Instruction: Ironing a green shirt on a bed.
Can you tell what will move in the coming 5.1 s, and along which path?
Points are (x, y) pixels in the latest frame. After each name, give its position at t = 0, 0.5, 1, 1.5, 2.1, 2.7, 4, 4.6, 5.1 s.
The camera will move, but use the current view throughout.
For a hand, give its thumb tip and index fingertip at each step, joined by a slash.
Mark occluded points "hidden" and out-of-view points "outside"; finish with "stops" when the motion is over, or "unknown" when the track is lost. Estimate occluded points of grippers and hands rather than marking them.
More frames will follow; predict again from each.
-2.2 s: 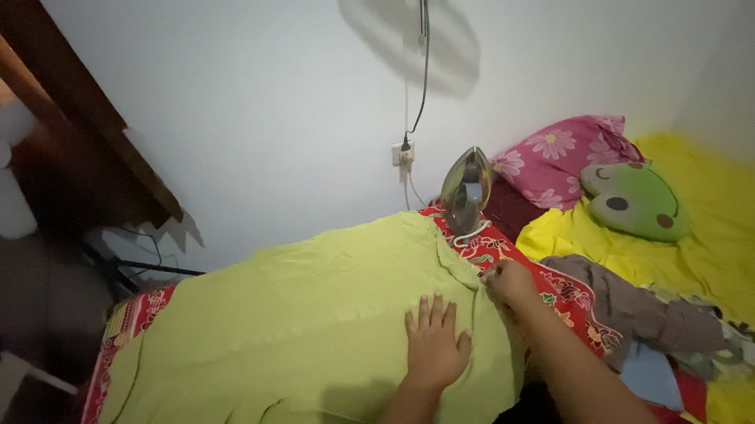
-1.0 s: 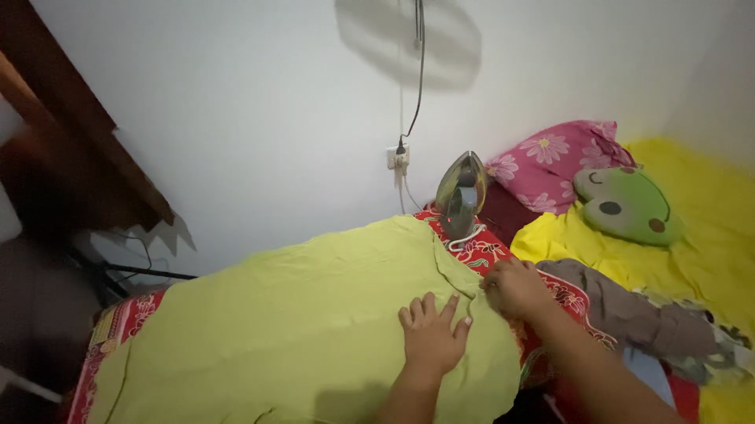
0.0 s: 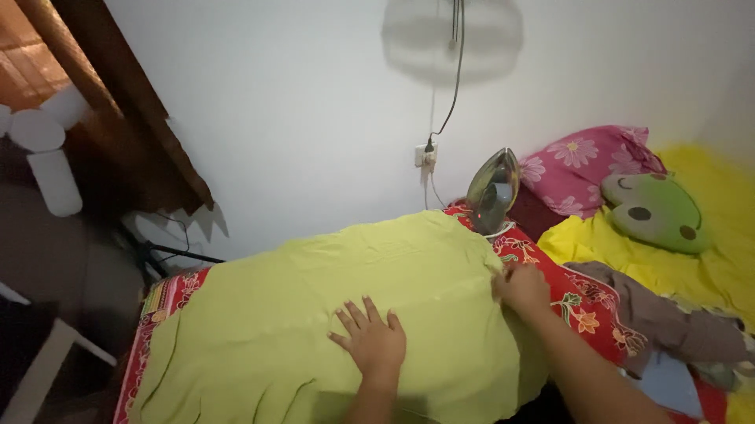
grey electric clothes iron: (493, 193) (493, 193) (493, 193) (493, 193) (492, 187) (364, 268) (241, 307) (225, 284) (239, 267)
left hand: (390, 314)/(362, 298) (392, 313)/(364, 296) (378, 311)/(349, 297) (254, 318)/(225, 313) (238, 325)/(205, 323) (231, 328)/(201, 322) (186, 343)/(182, 324) (188, 336)/(177, 323) (183, 342)/(175, 326)
right hand: (493, 278)/(506, 275) (512, 272)/(520, 263) (474, 289)/(479, 264) (454, 279)/(468, 254) (491, 193)/(504, 182) (346, 242)/(341, 235) (205, 309)/(235, 292) (181, 283)/(218, 270) (197, 262)/(226, 251)

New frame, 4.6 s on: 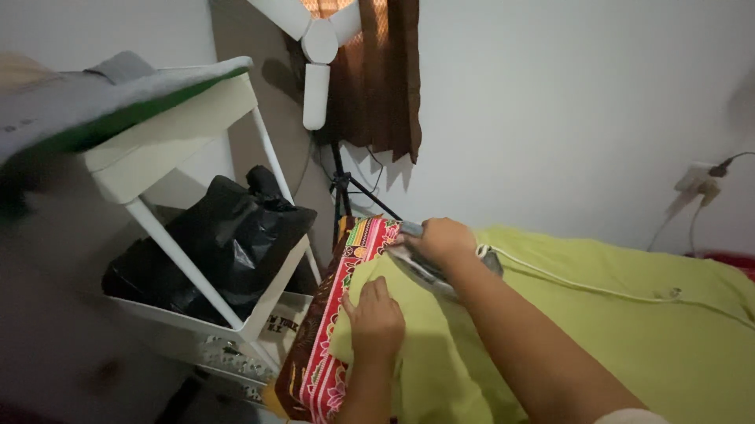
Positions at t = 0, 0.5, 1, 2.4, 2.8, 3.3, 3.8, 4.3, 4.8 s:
grey electric clothes iron: (442, 264) (455, 251) (447, 305) (552, 280) (587, 300) (600, 353) (637, 311) (693, 331) (752, 412)
left hand: (387, 297)/(381, 279) (378, 299)/(374, 280) (383, 294)/(371, 277) (409, 298)/(402, 283) (410, 301)/(402, 284) (405, 302)/(398, 286) (407, 304)/(399, 288) (422, 311)/(416, 291) (608, 346)/(583, 307)
right hand: (399, 243)/(428, 243) (413, 227)/(437, 226) (406, 283)/(430, 275) (513, 248)/(540, 256) (549, 276)/(572, 270) (560, 321)/(581, 314) (593, 269)/(622, 280) (645, 288)/(675, 299) (687, 361)/(713, 363)

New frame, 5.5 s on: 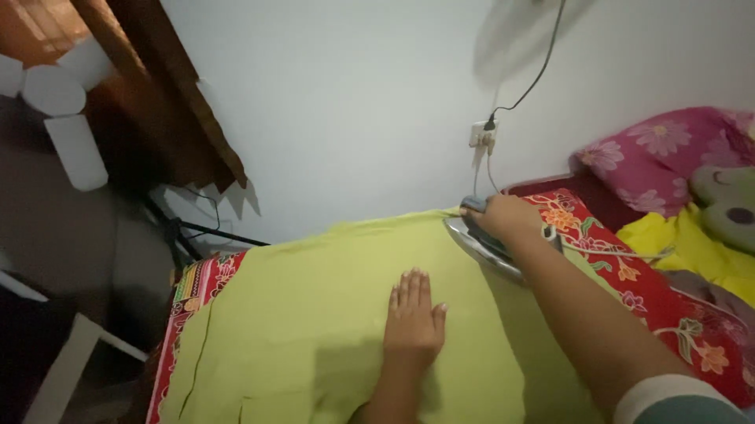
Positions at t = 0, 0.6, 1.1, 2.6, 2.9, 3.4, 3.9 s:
light green shirt: (389, 324) (389, 324) (389, 324) (389, 324) (389, 324) (406, 280) (414, 283)
grey electric clothes iron: (498, 241) (548, 290) (557, 224) (563, 283) (584, 289) (584, 297) (582, 248)
left hand: (440, 304)/(420, 274) (442, 310)/(432, 277) (441, 307)/(433, 279) (428, 304)/(415, 281) (481, 246)/(479, 235) (528, 230)/(526, 228) (518, 191)/(527, 185)
right hand: (464, 215)/(491, 214) (511, 263)/(536, 260) (524, 198)/(554, 198) (526, 269)/(550, 264) (553, 269)/(574, 265) (548, 280)/(566, 275) (556, 220)/(580, 226)

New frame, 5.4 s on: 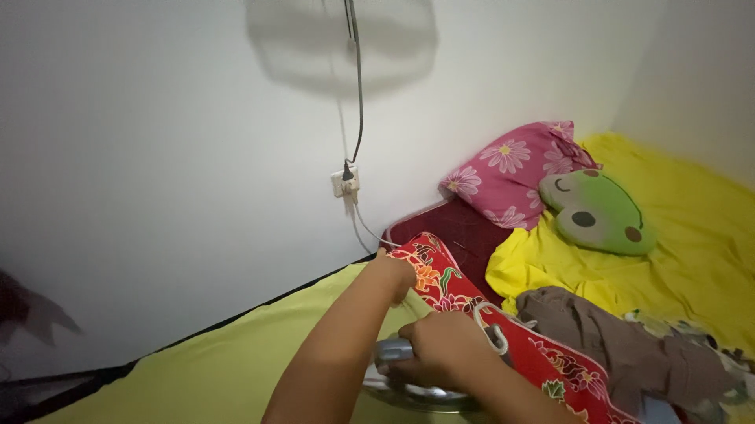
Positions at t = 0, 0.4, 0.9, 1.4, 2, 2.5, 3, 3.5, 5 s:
light green shirt: (289, 365) (291, 366) (289, 383) stops
grey electric clothes iron: (427, 375) (430, 349) (438, 290) (433, 275) (369, 294) (371, 296) (310, 324) (421, 291) (380, 266)
left hand: (391, 299)/(408, 289) (382, 284)/(399, 273) (377, 234)/(380, 232) (343, 315)/(344, 294) (333, 353)/(292, 330) (331, 356)/(291, 331) (319, 360)/(279, 337) (327, 359)/(288, 331) (319, 375)/(276, 347)
right hand: (390, 372)/(413, 356) (387, 331)/(415, 326) (399, 266)/(428, 267) (393, 256)/(419, 252) (334, 299)/(356, 271) (341, 298)/(362, 276) (276, 325)/(303, 306) (376, 272)/(405, 263) (391, 252)/(402, 241)

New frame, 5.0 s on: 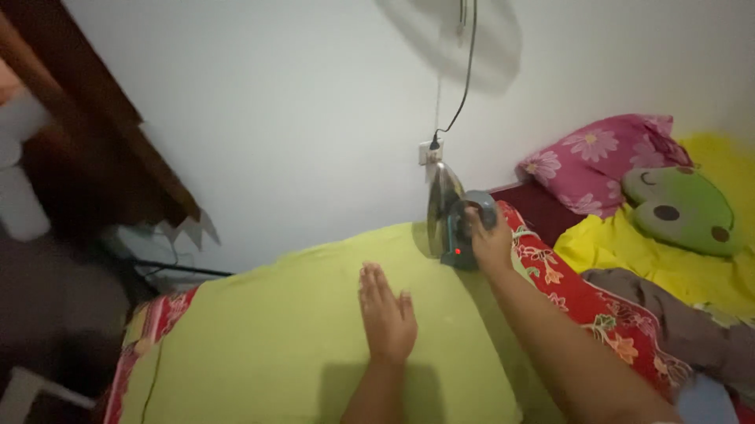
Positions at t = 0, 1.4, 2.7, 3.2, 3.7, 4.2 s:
light green shirt: (342, 332) (343, 326) (339, 311) stops
grey electric clothes iron: (457, 219) (476, 236) stops
left hand: (402, 291)/(372, 265) outside/(272, 423) (186, 419)/(178, 422) outside/(150, 419) outside/(158, 417) (168, 389)/(182, 389)
right hand: (469, 207)/(477, 203) (477, 375)/(473, 360) (487, 305)/(498, 303) (497, 293)/(489, 286) (489, 291)/(490, 282) (489, 298)/(508, 291)

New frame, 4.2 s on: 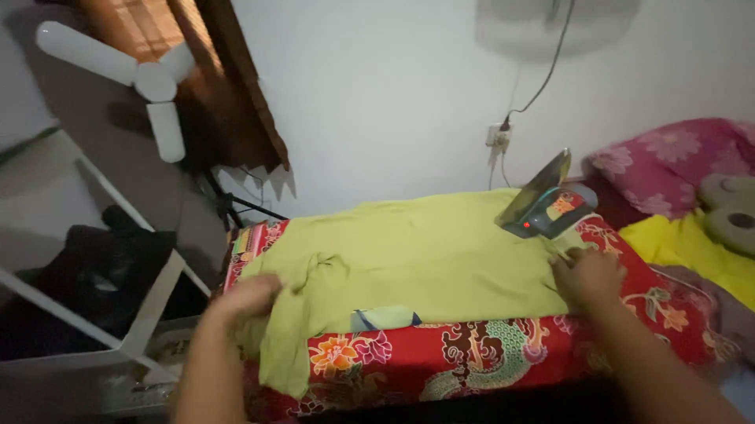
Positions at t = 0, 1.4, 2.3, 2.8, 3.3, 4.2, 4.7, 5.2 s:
left hand: (280, 278)/(286, 283) (268, 313)/(256, 310) (417, 288)/(413, 270) (453, 272)/(451, 271) (492, 266)/(494, 262) (473, 292)/(457, 265) (476, 301)/(468, 276) (456, 300)/(449, 279)
right hand: (552, 263)/(570, 262) (560, 280)/(587, 291) (576, 292)/(587, 293) (573, 296)/(561, 285) (569, 286)/(559, 277) (516, 304)/(523, 275) (578, 305)/(605, 321) (569, 297)/(603, 290)

